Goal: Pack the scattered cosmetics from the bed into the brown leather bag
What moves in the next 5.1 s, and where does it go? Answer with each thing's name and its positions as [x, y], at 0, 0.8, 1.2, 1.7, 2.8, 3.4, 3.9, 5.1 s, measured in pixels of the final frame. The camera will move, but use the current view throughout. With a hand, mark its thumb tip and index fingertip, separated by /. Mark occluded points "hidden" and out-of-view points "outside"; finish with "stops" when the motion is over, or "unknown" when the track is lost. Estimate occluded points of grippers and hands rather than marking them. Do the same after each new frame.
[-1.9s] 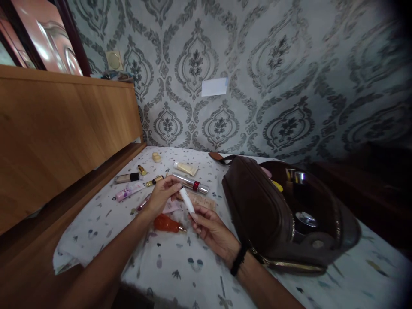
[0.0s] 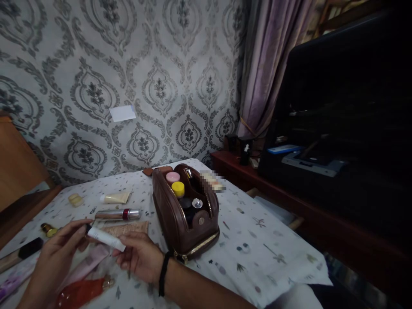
white tube with black cap: [105, 238] [103, 231] [121, 209] [189, 177] hidden [199, 189] stops
gold lipstick tube: [49, 230] [49, 230] [49, 230] [49, 230] [49, 230] hidden hidden [126, 231]
left hand: [89, 224]/[90, 221] [82, 221]/[85, 217] [101, 193]/[103, 188] [181, 165]/[181, 163] [178, 172]/[181, 174] [67, 224]/[75, 222] [61, 220]/[54, 223] [105, 229]/[111, 226]
right hand: [117, 236]/[120, 240] [120, 233]/[120, 233] [123, 232]/[125, 234] [123, 231]/[125, 233] [123, 231]/[125, 233] [118, 235]/[119, 236] [121, 232]/[122, 234] [120, 230]/[123, 230]

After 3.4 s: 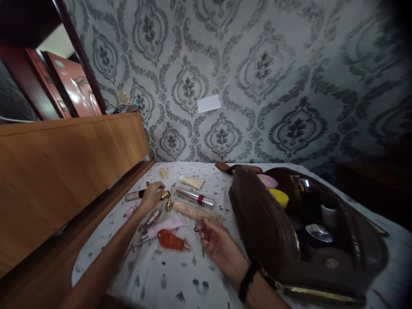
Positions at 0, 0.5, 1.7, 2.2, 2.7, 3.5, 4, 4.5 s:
left hand: [162, 190]/[165, 190] [156, 185]/[153, 185] [192, 208]/[195, 206] [192, 210]/[195, 208] [194, 213]/[197, 212] [196, 212]/[198, 212] [189, 205]/[189, 214] [185, 201]/[183, 218]
right hand: [202, 218]/[200, 219] [204, 217]/[202, 218] [204, 215]/[204, 215] [207, 212]/[206, 213] [208, 211]/[206, 216] [210, 210]/[209, 215] [203, 215]/[203, 214] [202, 215]/[203, 212]

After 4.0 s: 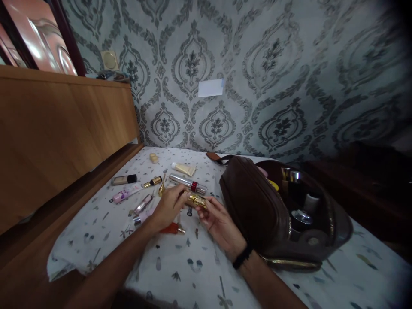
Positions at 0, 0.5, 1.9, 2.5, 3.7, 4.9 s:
gold lipstick tube: [196, 201] [195, 200] [197, 200] [200, 200] [202, 203] [271, 166]
left hand: [190, 192]/[189, 200] [187, 187]/[182, 204] [187, 185]/[181, 200] [195, 196]/[193, 191] [194, 197]/[195, 196] [272, 159]/[267, 161]
right hand: [205, 202]/[203, 200] [205, 202]/[203, 198] [206, 206]/[206, 199] [210, 200]/[207, 200] [213, 196]/[204, 204] [210, 199]/[200, 208]

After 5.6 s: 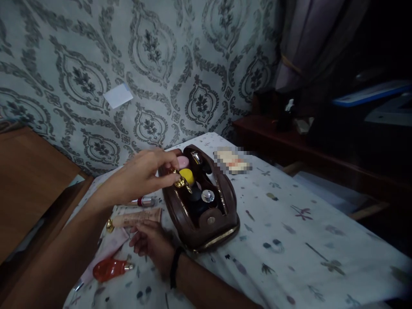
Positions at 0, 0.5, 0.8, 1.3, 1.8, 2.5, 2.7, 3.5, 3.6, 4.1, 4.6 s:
gold lipstick tube: [182, 183] [183, 197] [189, 206] hidden hidden hidden hidden hidden [197, 211] hidden hidden
left hand: [179, 173]/[177, 174] [183, 192]/[181, 193] [193, 206]/[189, 208] [193, 209]/[196, 211] [189, 209]/[192, 213] [194, 206]/[194, 208] [195, 199]/[194, 208] [190, 203]/[192, 208] [191, 199]/[191, 205] [210, 200]/[213, 207] [215, 203]/[212, 205]

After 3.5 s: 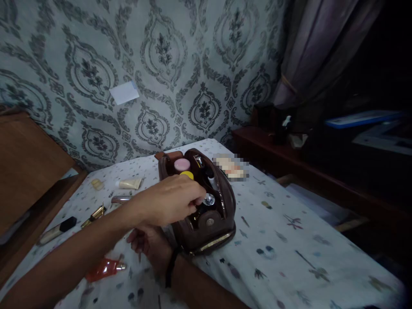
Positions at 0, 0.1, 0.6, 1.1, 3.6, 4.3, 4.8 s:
left hand: [192, 204]/[194, 209] [194, 201]/[195, 206] [213, 203]/[216, 210] [216, 206]/[213, 208] unknown
right hand: [134, 221]/[130, 231] [133, 220]/[130, 229] [137, 223]/[133, 233] [139, 222]/[131, 230] [128, 227]/[128, 233] stops

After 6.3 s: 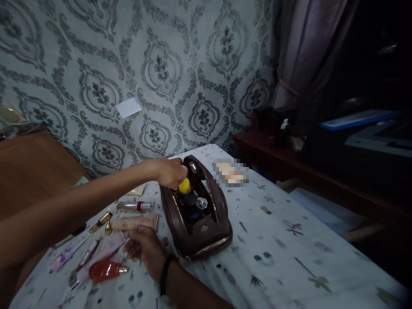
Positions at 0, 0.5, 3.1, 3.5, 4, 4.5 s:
left hand: [173, 187]/[172, 190] [172, 195]/[175, 191] [173, 198]/[171, 192] [168, 201]/[174, 191] [170, 199]/[172, 190] [166, 200]/[174, 194]
right hand: [126, 228]/[127, 237] [126, 229]/[126, 236] [126, 268]/[127, 268] [127, 275]/[126, 273] [128, 275]/[126, 272] [125, 274]/[126, 273]

